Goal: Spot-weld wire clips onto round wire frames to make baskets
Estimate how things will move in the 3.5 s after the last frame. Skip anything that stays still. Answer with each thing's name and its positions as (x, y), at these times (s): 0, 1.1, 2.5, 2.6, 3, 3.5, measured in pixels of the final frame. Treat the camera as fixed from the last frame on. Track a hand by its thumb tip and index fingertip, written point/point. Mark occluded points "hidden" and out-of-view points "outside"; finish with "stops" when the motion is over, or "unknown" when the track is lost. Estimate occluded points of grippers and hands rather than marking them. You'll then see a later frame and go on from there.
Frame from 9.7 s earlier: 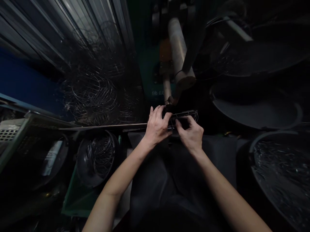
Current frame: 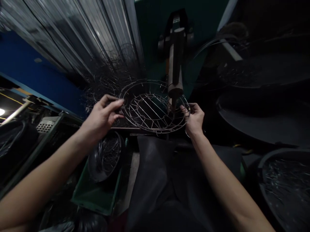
round wire basket with crossbars: (154, 108) (156, 112) (162, 168) (163, 178) (180, 171) (174, 167)
left hand: (125, 98)/(117, 101) (125, 115)/(118, 116) unknown

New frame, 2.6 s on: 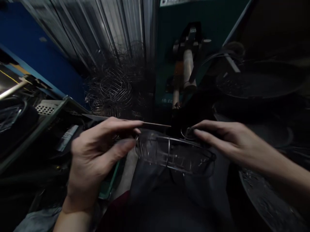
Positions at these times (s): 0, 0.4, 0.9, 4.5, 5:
round wire basket with crossbars: (174, 153) (178, 158) (171, 156) hidden hidden
round wire frame with open centre: hidden hidden hidden (190, 156) (190, 163)
left hand: (138, 137)/(140, 119) (173, 160)/(177, 158) (175, 166)/(176, 166) (158, 144)/(159, 137) (156, 153)/(159, 144)
right hand: (195, 135)/(189, 131) (178, 149)/(175, 149) (176, 155)/(175, 156) unknown

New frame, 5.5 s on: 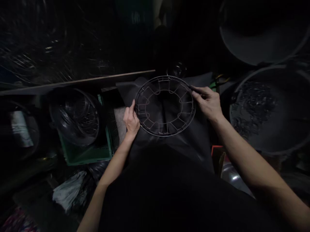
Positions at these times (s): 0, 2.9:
right hand: (195, 93)/(193, 87) (207, 92)/(204, 91)

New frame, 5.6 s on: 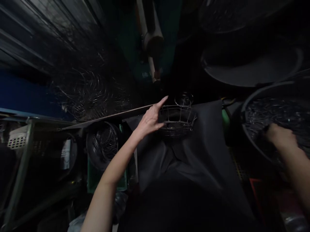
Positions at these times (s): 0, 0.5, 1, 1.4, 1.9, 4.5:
round wire frame with open centre: (175, 122) (171, 112) (171, 109) (170, 106) (170, 102) (172, 117)
wire ring with parallel bars: (175, 116) (171, 106) (171, 104) (170, 102) (170, 97) (172, 112)
small wire clip: hidden hidden (183, 109) (172, 104) (172, 99) hidden
left hand: (168, 121)/(167, 97) (160, 117)/(161, 100) (159, 113)/(165, 98) (156, 112)/(163, 98) (157, 109)/(163, 95) (162, 123)/(150, 102)

